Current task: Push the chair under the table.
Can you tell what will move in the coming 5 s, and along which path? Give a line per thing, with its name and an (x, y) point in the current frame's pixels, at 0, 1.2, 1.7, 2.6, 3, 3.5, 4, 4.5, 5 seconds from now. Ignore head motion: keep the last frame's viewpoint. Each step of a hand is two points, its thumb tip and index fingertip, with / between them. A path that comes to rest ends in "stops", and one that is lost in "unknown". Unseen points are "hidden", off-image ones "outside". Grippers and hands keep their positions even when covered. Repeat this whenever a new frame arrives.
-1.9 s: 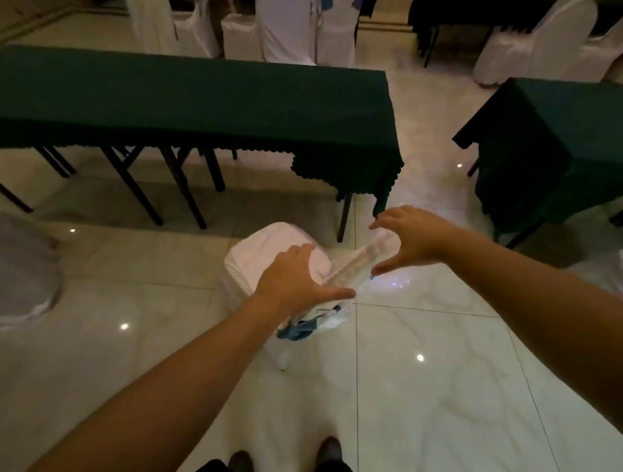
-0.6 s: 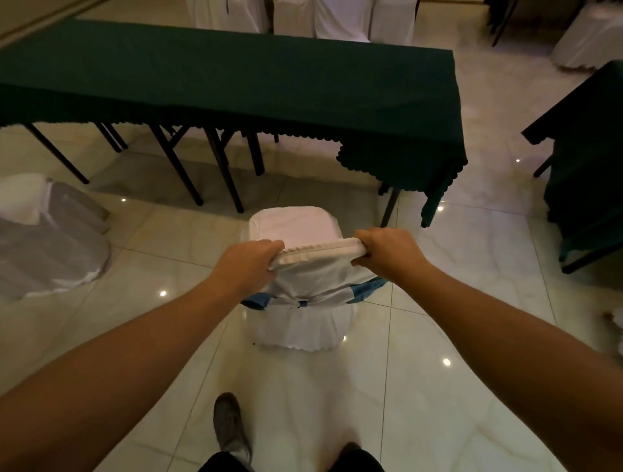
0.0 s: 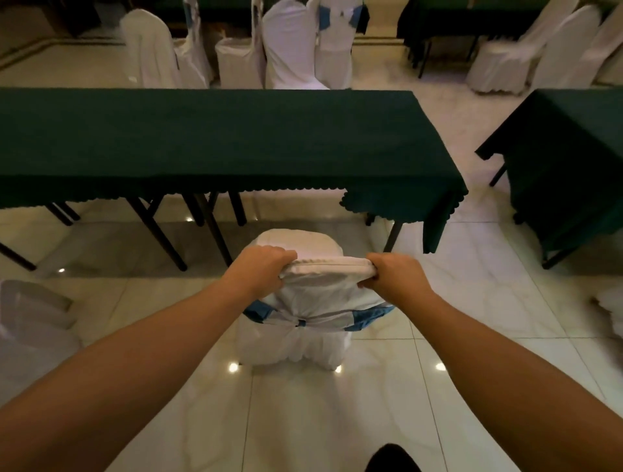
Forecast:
white-covered chair with blue sash: (304, 297) (312, 234) (307, 240) (268, 241) stops
white-covered chair with blue sash: (34, 331) (34, 331) (34, 331) (34, 331) (34, 331) (34, 331) (34, 331) outside outside
left hand: (283, 274)/(287, 264) (280, 171)/(280, 163) (276, 177)/(276, 170) (194, 161)/(160, 145) outside outside outside outside outside
right hand: (354, 278)/(362, 266) (329, 168)/(336, 160) (323, 181)/(329, 170) (217, 166)/(212, 131) (23, 224)/outside outside outside outside outside

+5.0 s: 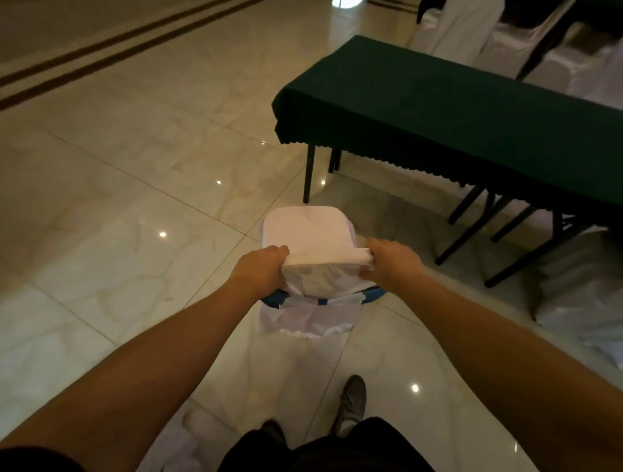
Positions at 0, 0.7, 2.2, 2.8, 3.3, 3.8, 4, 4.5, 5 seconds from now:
white-covered chair with blue sash: (313, 275) (329, 262) (388, 211) (388, 207) (383, 206) (380, 209) (379, 209) (378, 223) (378, 223)
left hand: (287, 284)/(280, 265) (332, 229)/(337, 218) (393, 120)/(401, 109) (391, 120)/(397, 108) (384, 115)/(389, 105) (385, 121)/(389, 109) (385, 124)/(389, 112) (370, 82)/(352, 66) (251, 33)/(231, 20)
right hand: (359, 274)/(367, 256) (406, 251)/(415, 242) (438, 145)/(451, 141) (446, 128)/(455, 121) (434, 124)/(444, 116) (432, 133)/(442, 124) (429, 133)/(437, 123) (386, 81)/(393, 65) (273, 45)/(278, 24)

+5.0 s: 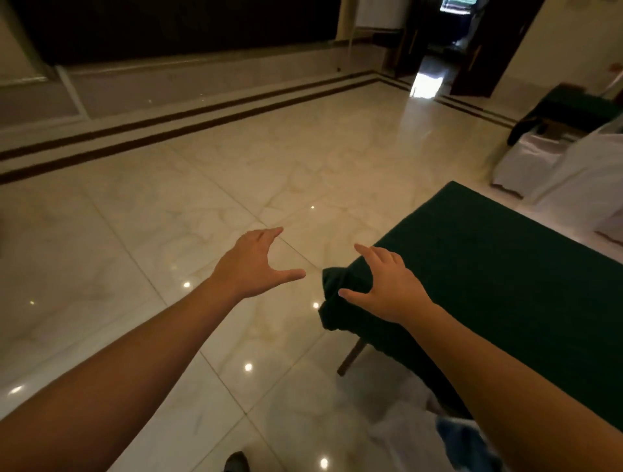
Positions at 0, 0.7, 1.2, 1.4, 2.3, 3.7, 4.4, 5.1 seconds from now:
left hand: (304, 272)/(280, 225) (287, 132)/(276, 110) (367, 90)/(362, 76) (394, 88)/(393, 76) (518, 77)/(521, 72) outside outside outside
right hand: (340, 290)/(356, 243) (303, 142)/(322, 121) (374, 105)/(393, 94) (401, 102)/(420, 92) (526, 86)/(547, 82) outside (620, 140)/(606, 141) (605, 142)/(606, 143)

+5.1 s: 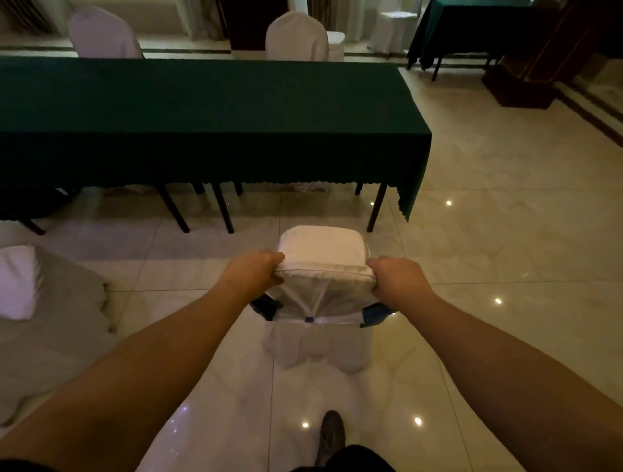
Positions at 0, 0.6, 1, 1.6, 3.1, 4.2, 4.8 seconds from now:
white-covered chair with blue sash: (319, 297) (317, 260) (306, 236) (292, 200) (308, 192) (311, 211) (311, 211)
left hand: (282, 278)/(278, 269) (280, 234)/(274, 227) (265, 198)/(258, 193) (244, 147)/(238, 141) (277, 139)/(273, 128) (219, 103)/(185, 100) outside
right hand: (375, 284)/(371, 272) (362, 222)/(356, 213) (334, 190)/(330, 180) (302, 138)/(298, 132) (332, 143)/(332, 131) (228, 98)/(220, 82) outside

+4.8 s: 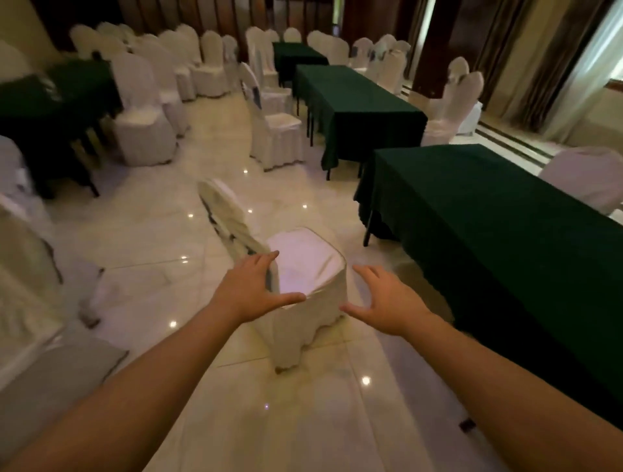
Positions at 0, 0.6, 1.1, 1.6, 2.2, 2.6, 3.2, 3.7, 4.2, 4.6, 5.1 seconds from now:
white-covered chair with blue sash: (282, 277) (282, 277) (282, 277) (288, 286) (294, 286) (313, 281) (350, 270) (374, 262) (402, 264) (406, 260) (406, 257)
left hand: (303, 297)/(277, 249) (176, 204)/(159, 178) (204, 182)/(215, 163) (209, 201)/(221, 190) (227, 190)/(231, 185) (263, 187)/(271, 182) (316, 174)/(323, 169) (350, 160)/(359, 157) (385, 162)/(393, 158) (391, 159)/(397, 154) (395, 156)/(399, 149)
right hand: (341, 304)/(355, 262) (207, 201)/(228, 176) (211, 178)/(235, 169) (221, 212)/(244, 206) (250, 218)/(263, 210) (280, 220)/(291, 215) (330, 204)/(336, 198) (359, 185)/(366, 181) (404, 182)/(413, 177) (413, 173)/(420, 165) (415, 169)/(424, 163)

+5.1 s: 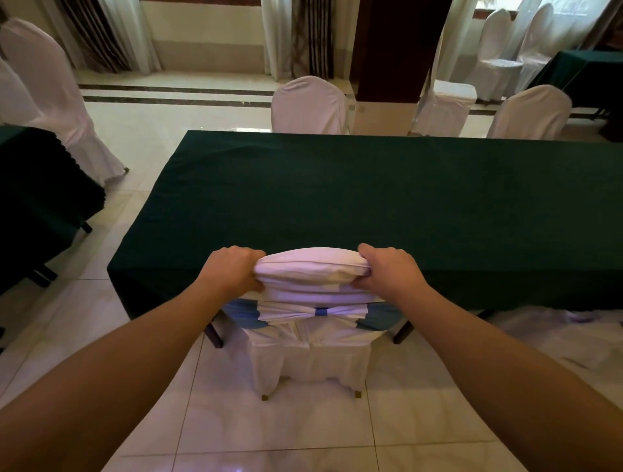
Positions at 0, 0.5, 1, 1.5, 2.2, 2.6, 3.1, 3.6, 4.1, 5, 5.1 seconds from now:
white-covered chair with blue sash: (311, 317) (295, 322) (294, 322) (286, 332) (292, 338) (294, 341) (305, 346) (321, 346) (335, 347) (311, 349) (314, 346)
left hand: (264, 285)/(259, 271) (246, 295)/(239, 287) (247, 296)/(239, 287) (256, 298)/(246, 263) (250, 290)/(244, 276) (249, 291)/(245, 279) (260, 294)/(256, 281) (276, 293)/(271, 279) (286, 297)/(280, 281) (264, 293)/(258, 277) (268, 291)/(262, 275)
right hand: (352, 281)/(362, 264) (333, 293)/(339, 274) (334, 295)/(337, 276) (321, 305)/(332, 263) (349, 294)/(351, 281) (354, 292)/(353, 281) (367, 297)/(366, 285) (382, 297)/(383, 287) (394, 293)/(389, 280) (370, 293)/(367, 282) (374, 289)/(371, 280)

